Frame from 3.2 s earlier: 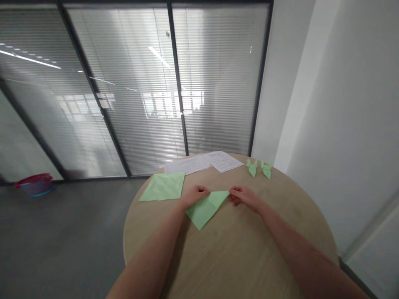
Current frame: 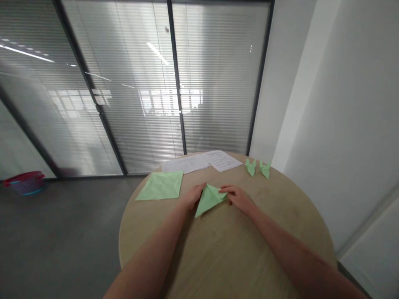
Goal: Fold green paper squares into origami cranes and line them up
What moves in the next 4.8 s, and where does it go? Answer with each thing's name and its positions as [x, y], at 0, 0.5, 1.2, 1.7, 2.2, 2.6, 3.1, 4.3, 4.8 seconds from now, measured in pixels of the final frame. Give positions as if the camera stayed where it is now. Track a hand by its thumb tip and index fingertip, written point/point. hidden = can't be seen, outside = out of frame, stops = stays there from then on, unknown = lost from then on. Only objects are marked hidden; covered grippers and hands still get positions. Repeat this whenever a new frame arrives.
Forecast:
folded green origami paper: [210, 199] [212, 196] [206, 192] [206, 190] [208, 194] [209, 195] [208, 198] [211, 195] [214, 186]
left hand: [209, 182]/[210, 191] [212, 185]/[210, 192] [205, 179]/[205, 183] [201, 177]/[202, 180] [206, 181]/[206, 182] [205, 180]/[205, 181] [208, 183]/[206, 181] [213, 194]/[212, 196] [211, 189]/[210, 191]
right hand: [227, 195]/[218, 192] [229, 185]/[221, 183] [225, 190]/[227, 195] [230, 183]/[229, 187] [224, 189]/[223, 194] [223, 190]/[222, 196] [221, 198]/[222, 201] [222, 194]/[223, 197] [224, 190]/[227, 195]

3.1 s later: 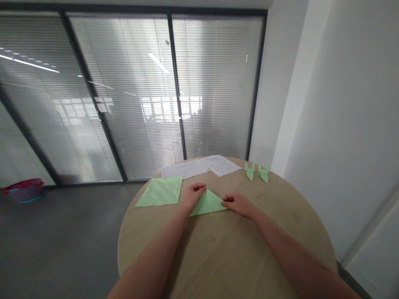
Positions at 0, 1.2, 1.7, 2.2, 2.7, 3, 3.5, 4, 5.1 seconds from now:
folded green origami paper: [208, 203] [212, 201] [214, 192] [215, 189] [214, 190] [216, 189] [215, 189] [222, 189] [222, 190]
left hand: [208, 188]/[206, 187] [213, 199]/[212, 202] [211, 194]/[210, 197] [210, 188]/[206, 197] [208, 190]/[204, 196] [210, 191]/[206, 198] [209, 190]/[207, 197] [218, 201]/[219, 188] [219, 195]/[214, 183]
right hand: [221, 204]/[222, 206] [222, 199]/[223, 202] [224, 195]/[227, 200] [226, 193]/[229, 198] [226, 192]/[228, 196] [228, 189]/[229, 190] [231, 188]/[231, 189] [232, 187]/[233, 188] [228, 189]/[230, 183]

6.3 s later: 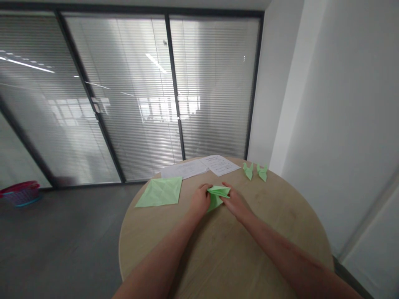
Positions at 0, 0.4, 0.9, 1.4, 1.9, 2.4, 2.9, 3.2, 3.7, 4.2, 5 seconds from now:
left hand: [207, 194]/[214, 187] [208, 192]/[211, 185] [210, 199]/[213, 189] [215, 190]/[214, 192] [210, 185]/[208, 192] [208, 186]/[206, 190] [208, 187]/[206, 189] [208, 187]/[207, 190] [210, 187]/[209, 192] [213, 190]/[211, 197] [213, 191]/[209, 200]
right hand: [219, 196]/[220, 183] [218, 194]/[219, 184] [228, 192]/[224, 188] [229, 198]/[222, 195] [225, 190]/[223, 192] [224, 193]/[224, 196] [225, 193]/[225, 195] [224, 195]/[225, 198] [227, 191]/[228, 193] [226, 188]/[222, 193] [224, 193]/[224, 195]

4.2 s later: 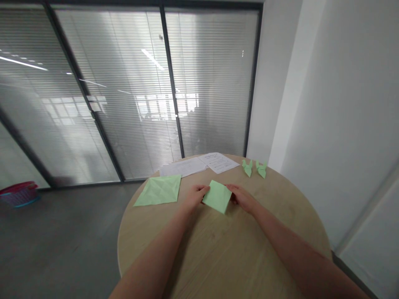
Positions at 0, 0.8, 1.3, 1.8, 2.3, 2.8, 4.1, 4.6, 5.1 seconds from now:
folded green origami paper: [218, 196] [219, 197] [226, 203] [226, 200] [225, 199] [219, 190] [217, 202] [216, 197] [213, 193]
left hand: [212, 187]/[210, 194] [212, 189]/[208, 197] [216, 195]/[211, 202] [212, 194]/[208, 198] [211, 189]/[210, 194] [208, 186]/[207, 193] [216, 196]/[214, 201] [213, 191]/[213, 196] [208, 186]/[208, 191]
right hand: [225, 186]/[221, 190] [223, 191]/[223, 193] [225, 189]/[226, 193] [227, 187]/[228, 191] [226, 187]/[228, 191] [224, 187]/[224, 190] [222, 192]/[224, 197] [221, 193]/[222, 197] [220, 197]/[222, 198]

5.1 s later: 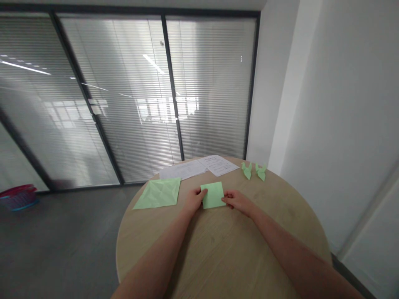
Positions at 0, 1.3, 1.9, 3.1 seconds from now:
folded green origami paper: [213, 195] [217, 200] [218, 202] [215, 199]
left hand: [208, 189]/[208, 194] [213, 193]/[211, 199] [215, 195]/[212, 202] [214, 194]/[213, 197]
right hand: [220, 200]/[222, 201] [220, 196]/[217, 194] [222, 194]/[221, 188] [221, 195]/[221, 182]

